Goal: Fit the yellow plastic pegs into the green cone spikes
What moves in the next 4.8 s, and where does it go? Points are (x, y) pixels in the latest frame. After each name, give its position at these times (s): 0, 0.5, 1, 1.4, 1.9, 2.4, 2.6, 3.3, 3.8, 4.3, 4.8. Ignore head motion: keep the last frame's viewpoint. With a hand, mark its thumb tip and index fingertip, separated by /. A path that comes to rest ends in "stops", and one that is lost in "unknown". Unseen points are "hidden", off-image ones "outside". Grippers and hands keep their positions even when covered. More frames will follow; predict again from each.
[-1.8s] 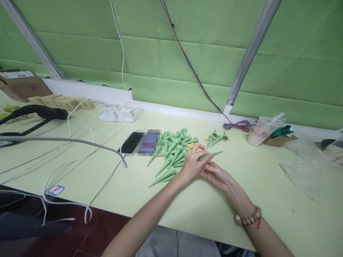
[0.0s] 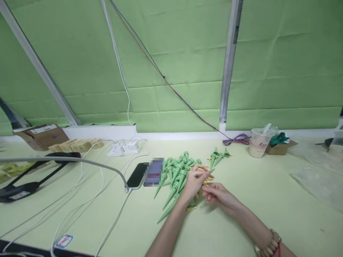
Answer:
left hand: (208, 171)/(213, 177) (205, 167)/(210, 176) (207, 167)/(212, 173) (209, 168)/(214, 174) (207, 167)/(214, 173) (208, 168)/(213, 173) (206, 167)/(213, 173) (211, 170)/(215, 176) (209, 168)/(214, 173) (210, 169)/(215, 173) (204, 165)/(210, 171)
right hand: (201, 186)/(202, 192) (204, 182)/(204, 188) (203, 183)/(208, 187) (206, 180)/(204, 184) (205, 184)/(210, 186) (205, 182)/(208, 187) (206, 178)/(206, 185) (206, 183)/(212, 184) (206, 183)/(211, 187) (206, 183)/(209, 184) (206, 184)/(209, 185)

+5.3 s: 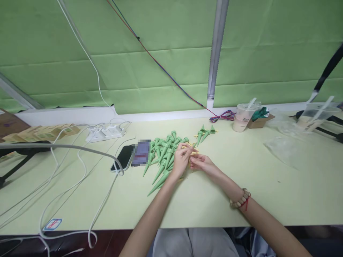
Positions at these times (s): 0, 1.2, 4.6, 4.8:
green cone spike: (190, 153) (160, 140) hidden hidden
yellow plastic peg: (191, 158) (197, 153) hidden hidden
left hand: (192, 146)/(197, 150) (160, 138)/(167, 139) (216, 211)/(221, 205) (225, 192)/(223, 191)
right hand: (190, 158)/(189, 158) (195, 155)/(197, 155) (204, 147)/(202, 136) (202, 143)/(201, 136)

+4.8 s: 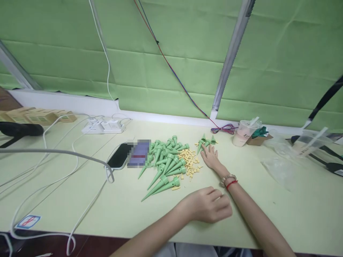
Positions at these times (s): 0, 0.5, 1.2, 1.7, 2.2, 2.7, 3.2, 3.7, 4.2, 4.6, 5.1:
green cone spike: (206, 144) (213, 152) (200, 174) (195, 179) (191, 173) (190, 172) (190, 171) (189, 171) (190, 171) (188, 170) (186, 169)
yellow plastic peg: hidden (209, 155) hidden hidden (195, 164) (194, 160) (194, 163) (195, 163) (194, 161) (195, 163) (197, 163)
left hand: (226, 207)/(224, 206) (201, 170)/(204, 170) (201, 164)/(203, 164) (201, 164)/(199, 172) (194, 157)/(193, 159) (192, 156)/(192, 159) (192, 155)/(191, 158) (193, 156)/(191, 158) (194, 156)/(193, 158) (194, 156)/(193, 158) (189, 153)/(190, 156)
right hand: (202, 152)/(203, 145) (217, 154)/(217, 151) (203, 160)/(205, 173) (199, 166)/(205, 181) (195, 165)/(196, 165) (196, 163)/(194, 161) (195, 164)/(193, 161) (198, 163)/(195, 163) (197, 166)/(194, 160) (197, 164)/(193, 162) (197, 167)/(195, 161)

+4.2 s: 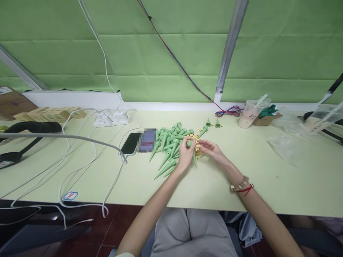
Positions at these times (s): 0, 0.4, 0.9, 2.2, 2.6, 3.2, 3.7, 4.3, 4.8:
green cone spike: (193, 152) (191, 151) (189, 150) (195, 146) stops
yellow plastic peg: (197, 143) (198, 145) (200, 145) (198, 150) stops
right hand: (200, 147)/(197, 143) (199, 146)/(196, 145) (200, 148)/(198, 144) (198, 149)/(197, 151) (196, 150)/(200, 154) (196, 150)/(199, 153) (196, 148)/(195, 148) (196, 150)/(195, 154) (196, 151)/(194, 153)

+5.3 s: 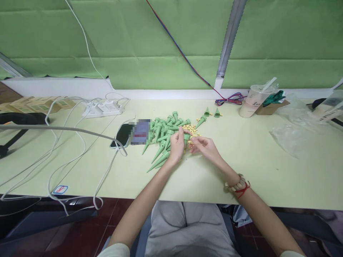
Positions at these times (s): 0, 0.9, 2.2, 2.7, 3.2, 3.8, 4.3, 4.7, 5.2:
yellow plastic peg: (190, 140) (190, 141) (191, 144) (192, 144) (189, 141) (190, 147) (190, 145) stops
right hand: (190, 141)/(189, 144) (191, 141)/(190, 140) (190, 144)/(190, 147) (188, 147)/(193, 145) (189, 141)/(188, 142) (191, 150)/(192, 148) (188, 147)/(195, 147) stops

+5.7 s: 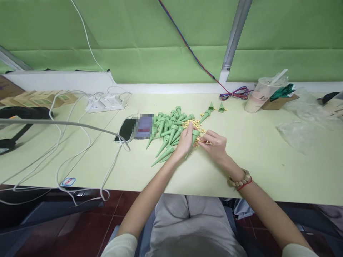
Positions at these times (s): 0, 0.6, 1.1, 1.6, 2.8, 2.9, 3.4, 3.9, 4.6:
green cone spike: (194, 133) (190, 130) (190, 130) (189, 131) (190, 133) (190, 133) (187, 133) (190, 131) (196, 137)
left hand: (192, 122)/(200, 130) (196, 123)/(199, 127) (193, 123)/(198, 128) (195, 124)/(199, 130) (193, 129)/(199, 132) (193, 129)/(198, 132) (191, 128)/(195, 130) (194, 127)/(198, 132) (197, 128)/(200, 135)
right hand: (199, 138)/(203, 145) (196, 136)/(196, 134) (197, 138)/(201, 140) (196, 137)/(195, 140) (195, 139)/(195, 141) (193, 140)/(196, 140) (194, 138)/(192, 137) (196, 138)/(200, 141) (196, 142)/(193, 143)

